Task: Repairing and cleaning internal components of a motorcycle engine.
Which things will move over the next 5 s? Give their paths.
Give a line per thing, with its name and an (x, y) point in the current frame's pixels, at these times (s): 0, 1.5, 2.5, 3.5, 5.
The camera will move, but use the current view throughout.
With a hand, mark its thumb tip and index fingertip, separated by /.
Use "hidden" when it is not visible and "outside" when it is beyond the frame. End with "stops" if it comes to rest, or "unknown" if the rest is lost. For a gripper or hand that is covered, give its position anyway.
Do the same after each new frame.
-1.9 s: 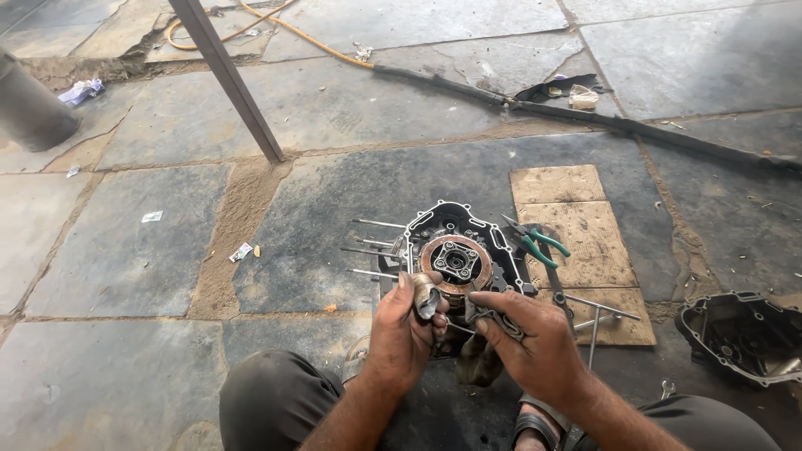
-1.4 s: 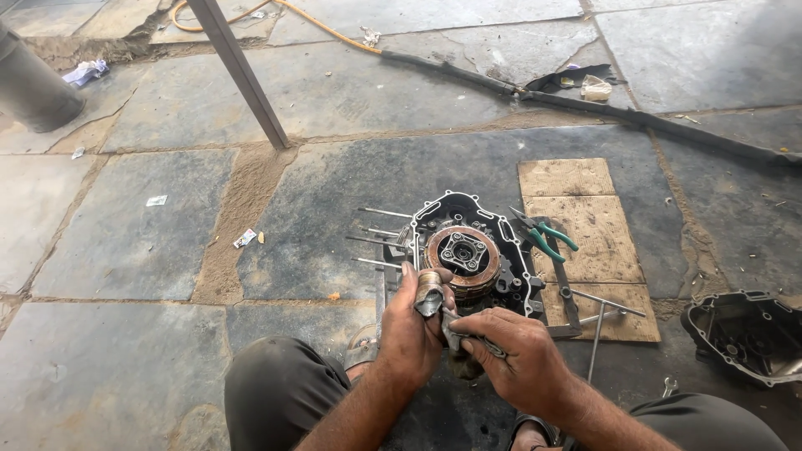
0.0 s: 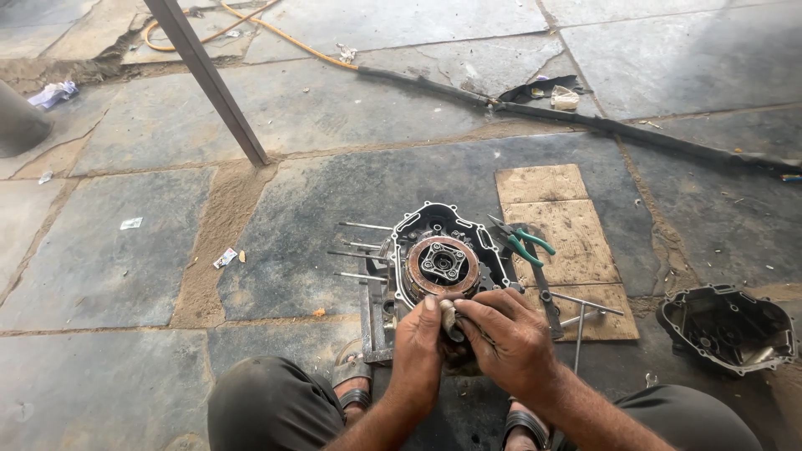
metal piston: (450, 318) (458, 316) (463, 305) (400, 229) (382, 243)
dirty grey rag: (461, 351) (474, 355) (507, 350) (510, 319) (501, 312)
left hand: (425, 297)/(462, 301) (440, 302)/(460, 303) (458, 319)/(453, 294) (372, 210)/(392, 208) (371, 250)/(379, 234)
right hand: (459, 319)/(460, 303) (467, 309)/(470, 296) (492, 302)/(494, 309) (523, 277)/(513, 269) (482, 353)/(482, 331)

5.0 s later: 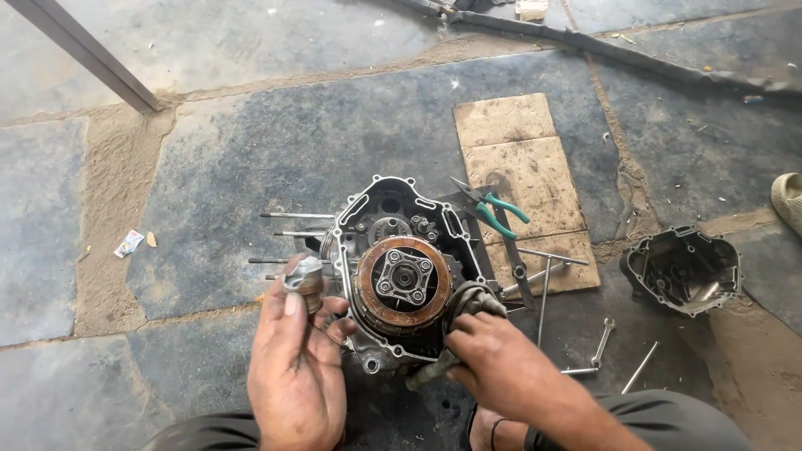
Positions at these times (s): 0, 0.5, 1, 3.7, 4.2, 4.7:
metal piston: (305, 279) (313, 293) (403, 272) hidden hidden hidden
dirty grey rag: (466, 319) (468, 340) stops
left hand: (287, 299)/(300, 261) (284, 304)/(311, 259) (390, 318)/(291, 259) unknown
right hand: (447, 380)/(445, 347) (706, 246)/(570, 184) (404, 284)/(394, 251) (407, 235)/(392, 220) (411, 199)/(401, 162) (410, 160)/(383, 158)

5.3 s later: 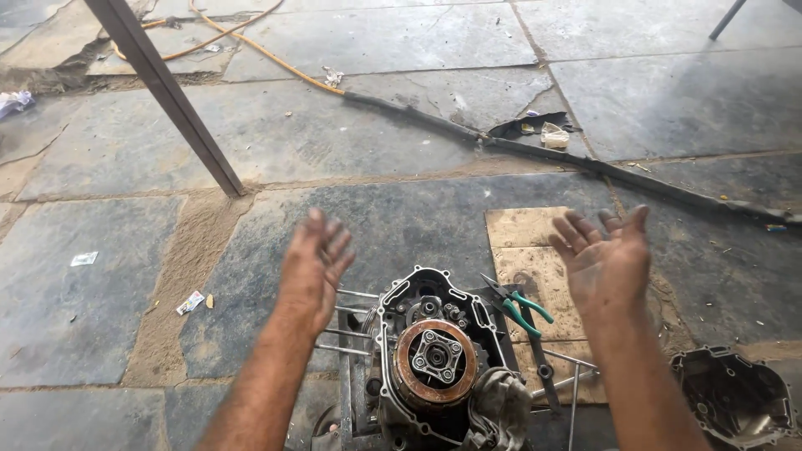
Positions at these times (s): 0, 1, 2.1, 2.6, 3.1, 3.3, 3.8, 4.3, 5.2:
left hand: (322, 208)/(317, 213) (421, 299)/(420, 294) (407, 277)/(396, 257) (404, 273)/(390, 258) (390, 279)/(376, 273) (390, 288)/(378, 280) (416, 308)/(393, 283) (430, 316)/(411, 287) (431, 304)/(431, 270)
right hand: (646, 209)/(601, 218) (509, 262)/(513, 251) (543, 351)/(538, 345) outside (474, 308)/(466, 304) (476, 330)/(472, 330) (503, 319)/(495, 314) (505, 311)/(498, 297) (441, 320)/(439, 291)

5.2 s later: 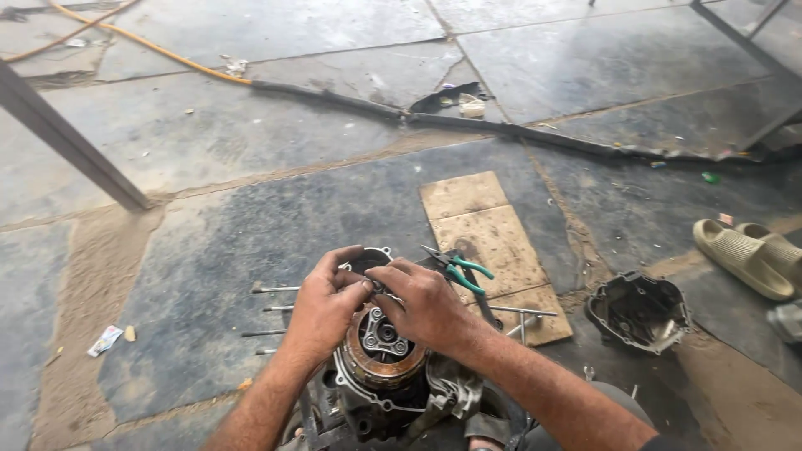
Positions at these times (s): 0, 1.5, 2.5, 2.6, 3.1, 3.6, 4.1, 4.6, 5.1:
small dark metal ring: (375, 287) (369, 282) (321, 265) (333, 274) (332, 287) (317, 317) (334, 327) (339, 333) (351, 341)
left hand: (365, 286)/(361, 253) (362, 280)/(355, 247) (318, 263)/(315, 243) (328, 274)/(333, 257) (335, 289)/(340, 273) (323, 315)/(327, 295) (333, 322)/(333, 300) (342, 334)/(341, 311) (350, 348)/(350, 322)
right hand: (378, 300)/(370, 271) (374, 300)/(373, 262) (429, 214)/(410, 232) (423, 228)/(405, 249) (434, 256)/(413, 266) (454, 285)/(441, 288) (439, 347)/(429, 339) outside/(382, 448) outside/(405, 441)

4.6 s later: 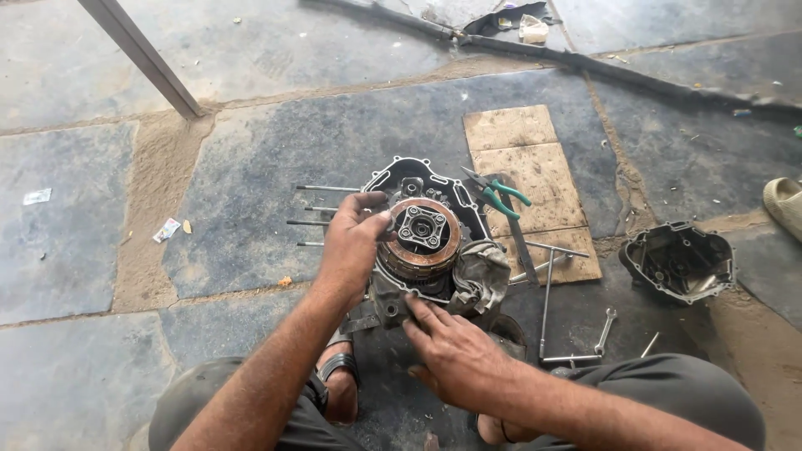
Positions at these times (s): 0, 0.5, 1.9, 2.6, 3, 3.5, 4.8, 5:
small dark metal ring: (382, 217) (393, 222) (371, 216) (373, 216) (379, 222) (377, 214) (404, 252) (401, 241)
left hand: (385, 216)/(385, 199) (392, 225)/(393, 207) (370, 214)/(369, 197) (373, 217)/(372, 200) (381, 220)/(374, 196) (382, 217)/(374, 195) (406, 251)/(402, 228) (403, 245)/(398, 217)
right hand: (416, 378)/(412, 323) (420, 353)/(433, 323) (440, 313)/(427, 280) (468, 236)/(448, 229) (514, 192)/(492, 186) (438, 270)/(449, 216) (438, 297)/(421, 262) (425, 316)/(418, 261)

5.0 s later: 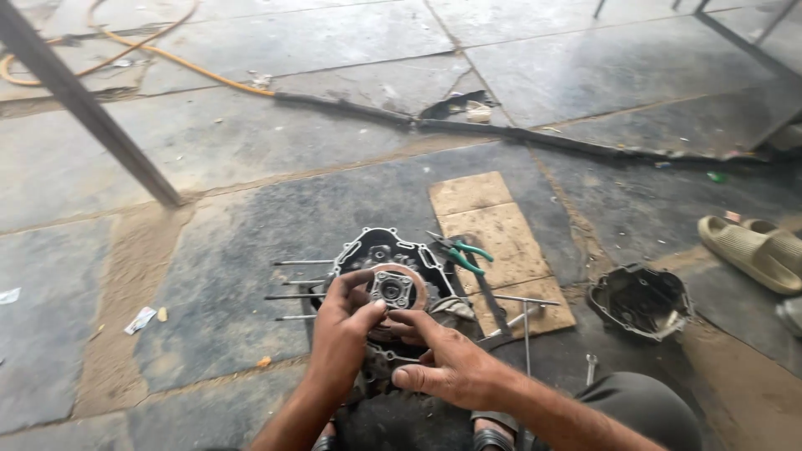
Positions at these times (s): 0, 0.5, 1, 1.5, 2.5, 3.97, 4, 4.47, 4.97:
small dark metal ring: (373, 298) (353, 277) (359, 275) (369, 292) (278, 239) (351, 264) (357, 264) (378, 272) hidden
left hand: (375, 302)/(369, 277) (359, 281)/(354, 261) (363, 280)/(349, 247) (374, 296)/(370, 274) (281, 235)/(277, 225) (348, 257)/(357, 246) (354, 259)/(362, 249) (381, 290)/(383, 260) (367, 274)/(369, 249)
right hand: (398, 366)/(390, 316) (481, 252)/(428, 263) (428, 303)/(472, 222) (407, 353)/(416, 271) (466, 217)/(460, 222) (433, 352)/(396, 259) (432, 348)/(399, 255) (509, 182)/(591, 131) (417, 343)/(421, 260)

